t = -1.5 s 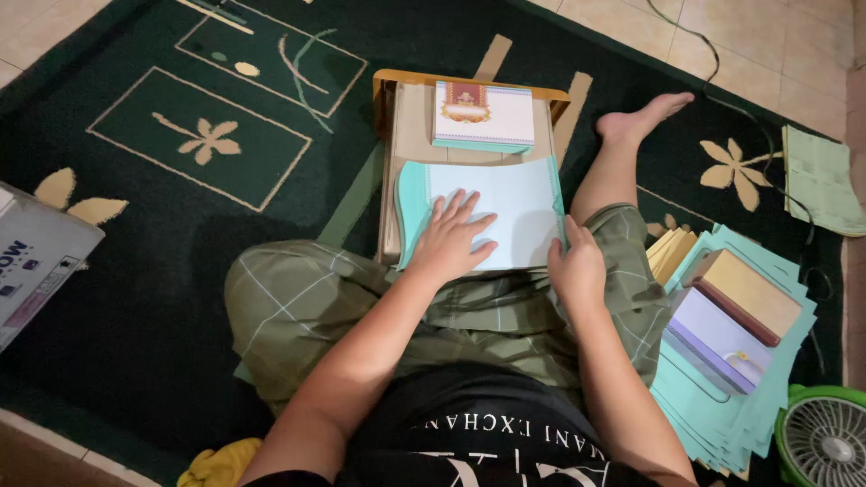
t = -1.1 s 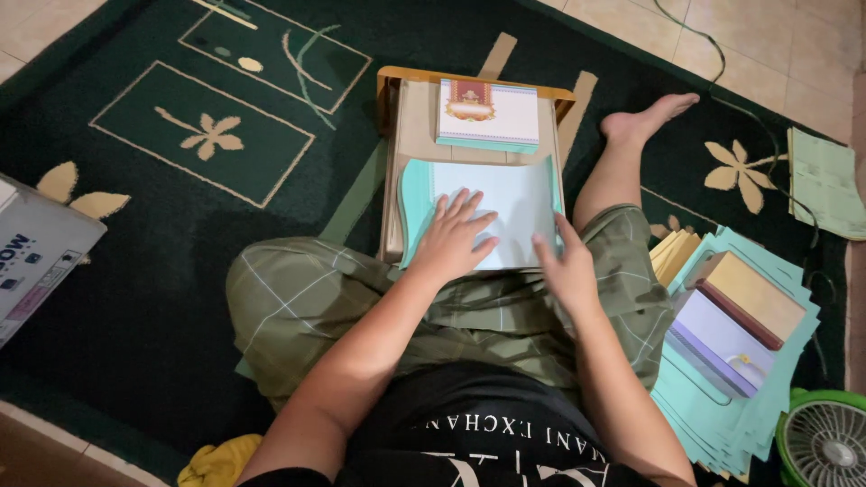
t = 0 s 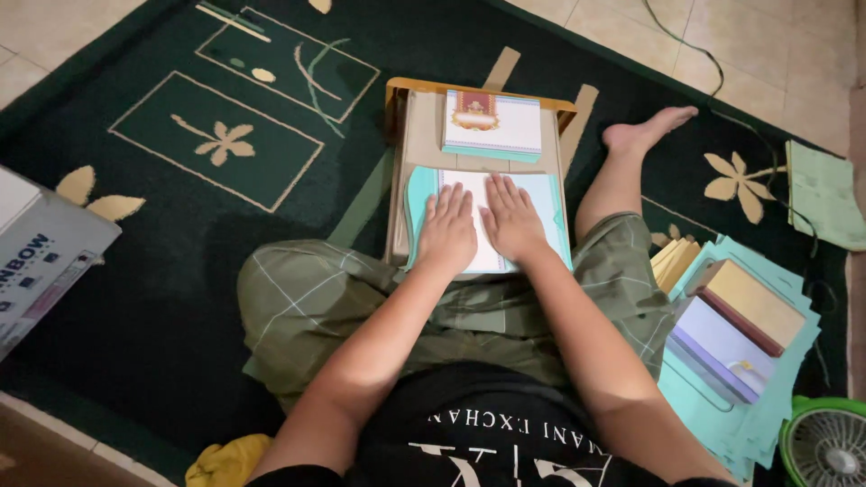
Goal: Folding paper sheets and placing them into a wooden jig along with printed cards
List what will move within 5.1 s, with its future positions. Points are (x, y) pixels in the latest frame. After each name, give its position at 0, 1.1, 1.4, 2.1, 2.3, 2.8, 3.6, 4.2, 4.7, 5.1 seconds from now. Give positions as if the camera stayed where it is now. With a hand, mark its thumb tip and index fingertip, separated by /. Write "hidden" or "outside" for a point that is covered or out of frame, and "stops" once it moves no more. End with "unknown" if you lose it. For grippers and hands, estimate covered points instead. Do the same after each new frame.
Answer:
white and turquoise invitation card: (474, 223) (472, 223) (475, 222) (468, 228) (477, 183) (469, 220) (469, 226) (468, 223) (471, 224) (482, 223)
left hand: (472, 222)/(470, 193) (473, 220)/(466, 193) (472, 219)/(466, 192) (489, 198)/(501, 186) (449, 158)/(442, 148) (488, 228)/(476, 200) (487, 230)/(479, 202) (485, 229)/(478, 200) (476, 214)/(475, 200) (491, 230)/(504, 224)
right hand: (482, 209)/(489, 182) (482, 215)/(487, 185) (497, 212)/(521, 183) (561, 213)/(539, 204) (547, 216)/(520, 210) (506, 237)/(511, 210) (498, 207)/(478, 177) (501, 226)/(483, 198) (509, 242)/(497, 213) (541, 220)/(531, 207)

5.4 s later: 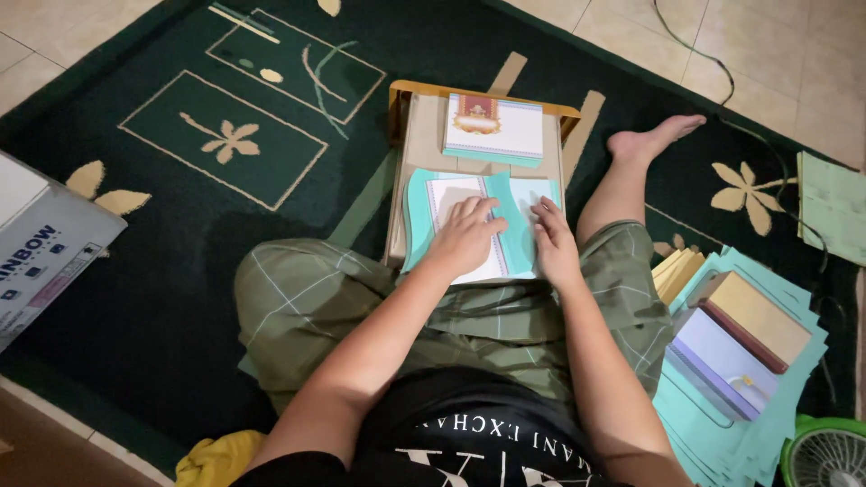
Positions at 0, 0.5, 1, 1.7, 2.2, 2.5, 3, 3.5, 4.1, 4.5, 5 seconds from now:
white and turquoise invitation card: (480, 227) (469, 232) (468, 228) (468, 230) (474, 228) (469, 227) (504, 222) (513, 108) (501, 125) stops
left hand: (486, 233)/(499, 233) (484, 224)/(480, 191) (475, 222)/(461, 194) (469, 219)/(449, 189) (470, 223)/(455, 191) (498, 293)/(459, 228) (464, 240)/(473, 235) (484, 126)/(458, 93) (475, 158)/(465, 128) (506, 213)/(503, 186) (505, 242)/(501, 227)
right hand: (538, 226)/(531, 209) (504, 244)/(497, 235) (479, 207)/(473, 179) (483, 212)/(482, 182) (489, 230)/(482, 198) (489, 225)/(491, 193) (549, 230)/(568, 204) (550, 139)/(560, 126) (527, 164)/(545, 141) (557, 202)/(576, 191) (545, 254)/(563, 234)

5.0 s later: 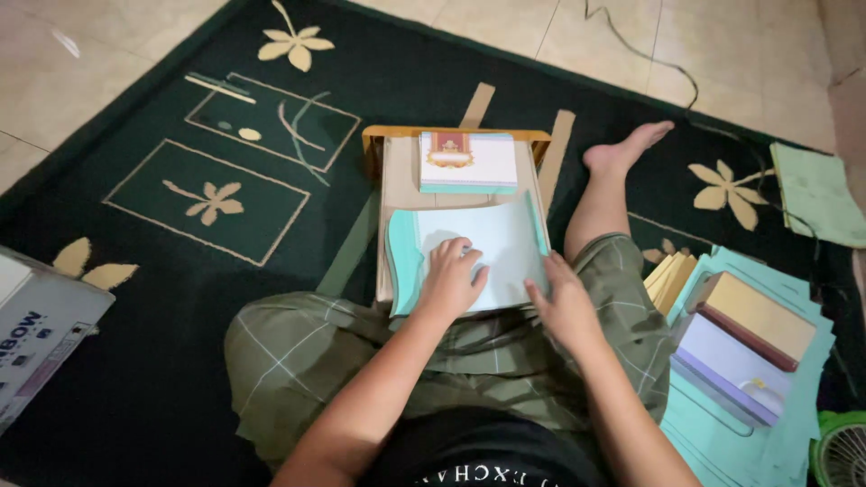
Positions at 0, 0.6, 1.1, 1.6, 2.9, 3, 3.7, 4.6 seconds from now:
white and turquoise invitation card: (474, 257) (449, 256) (457, 261) (457, 260) (460, 259) (458, 260) (445, 261) (460, 251)
left hand: (486, 271)/(481, 257) (443, 238)/(413, 203) (454, 256)/(451, 230) (450, 254)/(440, 227) (450, 254)/(443, 227) (451, 254)/(443, 226) (454, 285)/(488, 242) (432, 241)/(407, 213)
right hand: (525, 281)/(541, 258) (485, 307)/(475, 282) (470, 256)/(469, 225) (468, 247)/(466, 217) (470, 223)/(486, 190) (476, 246)/(493, 213) (557, 247)/(554, 226) (504, 265)/(509, 239)

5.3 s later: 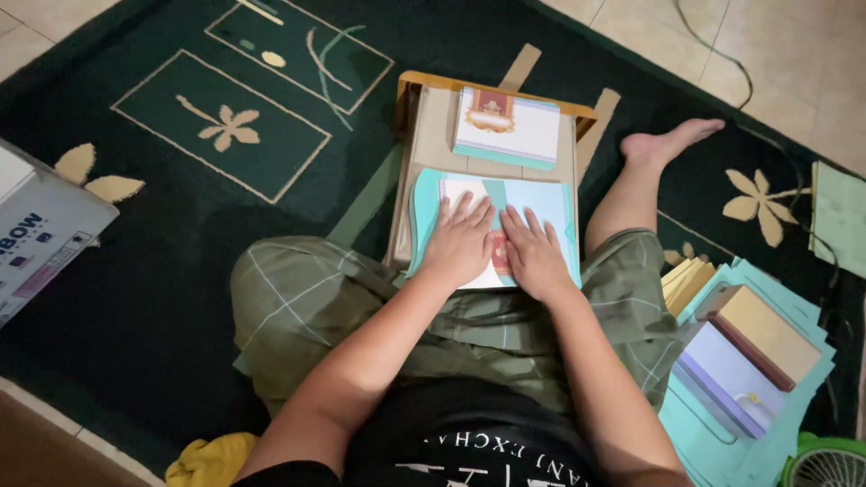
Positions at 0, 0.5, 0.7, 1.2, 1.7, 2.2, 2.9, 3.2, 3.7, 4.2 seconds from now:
white and turquoise invitation card: (476, 234) (478, 235) (477, 234) (478, 235) (476, 235) (493, 237) (476, 237) stops
left hand: (492, 235)/(493, 208) (492, 237)/(492, 209) (491, 237)/(490, 210) (491, 239)/(488, 205) (478, 237)/(482, 208) (506, 256)/(518, 247) (494, 245)/(503, 202) (490, 237)/(481, 202) (477, 227)/(464, 194) (472, 232)/(463, 198)
right hand: (509, 246)/(501, 215) (514, 270)/(505, 237) (507, 245)/(500, 214) (517, 274)/(508, 240) (502, 233)/(505, 199) (560, 233)/(545, 224) (507, 267)/(508, 241) (502, 232)/(497, 200) (508, 277)/(499, 237) (489, 204)/(497, 173)

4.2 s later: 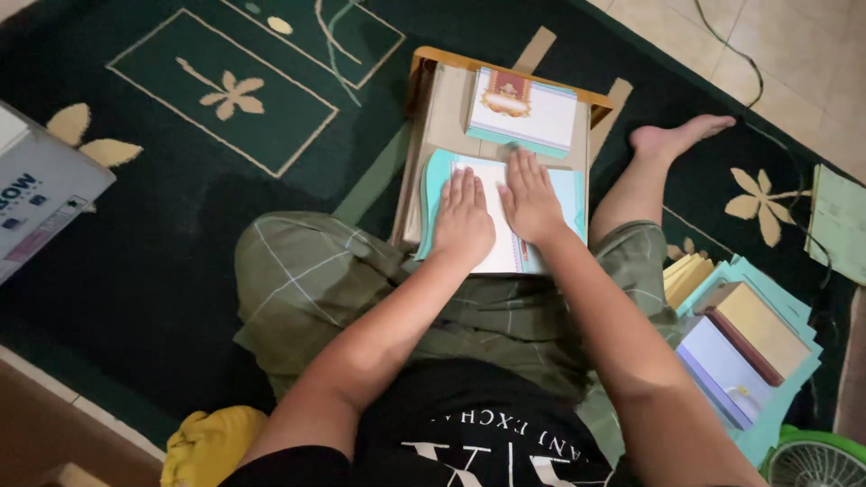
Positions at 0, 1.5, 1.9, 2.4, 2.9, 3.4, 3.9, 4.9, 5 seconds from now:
white and turquoise invitation card: (487, 216) (530, 107) stops
white and turquoise invitation card: hidden (505, 220) (505, 220) (505, 216) (512, 217) (515, 208) (509, 198) (484, 216) (486, 216)
left hand: (482, 214)/(476, 179) (507, 141)/(495, 93) (505, 141)/(490, 104) (541, 230)/(536, 191) (537, 235)/(531, 205) (532, 193)/(526, 200) (533, 205)/(498, 173) (485, 197)/(485, 164) (486, 197)/(483, 163)
right hand: (501, 187)/(511, 155) (566, 133)/(583, 121) (542, 148)/(564, 123) (568, 239)/(598, 225) (569, 248)/(593, 213) (531, 264)/(538, 224) (562, 260)/(577, 222) (498, 227)/(503, 191) (505, 250)/(500, 210)

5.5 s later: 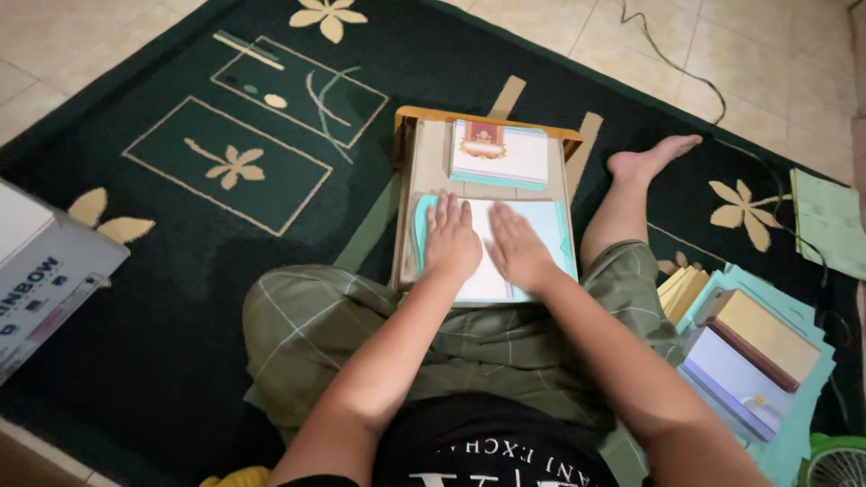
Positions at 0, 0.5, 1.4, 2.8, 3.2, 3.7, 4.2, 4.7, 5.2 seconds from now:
left hand: (472, 233)/(466, 204) (471, 231)/(465, 204) (497, 232)/(506, 215) (474, 236)/(471, 204) (478, 245)/(464, 213) (473, 243)/(465, 213) (487, 261)/(500, 243) (479, 250)/(487, 240) (474, 246)/(458, 213)
right hand: (486, 244)/(490, 212) (487, 233)/(490, 202) (572, 223)/(578, 207) (516, 241)/(496, 239) (497, 251)/(476, 223) (510, 275)/(496, 241) (528, 258)/(526, 233) (519, 273)/(494, 268) (480, 246)/(470, 215)

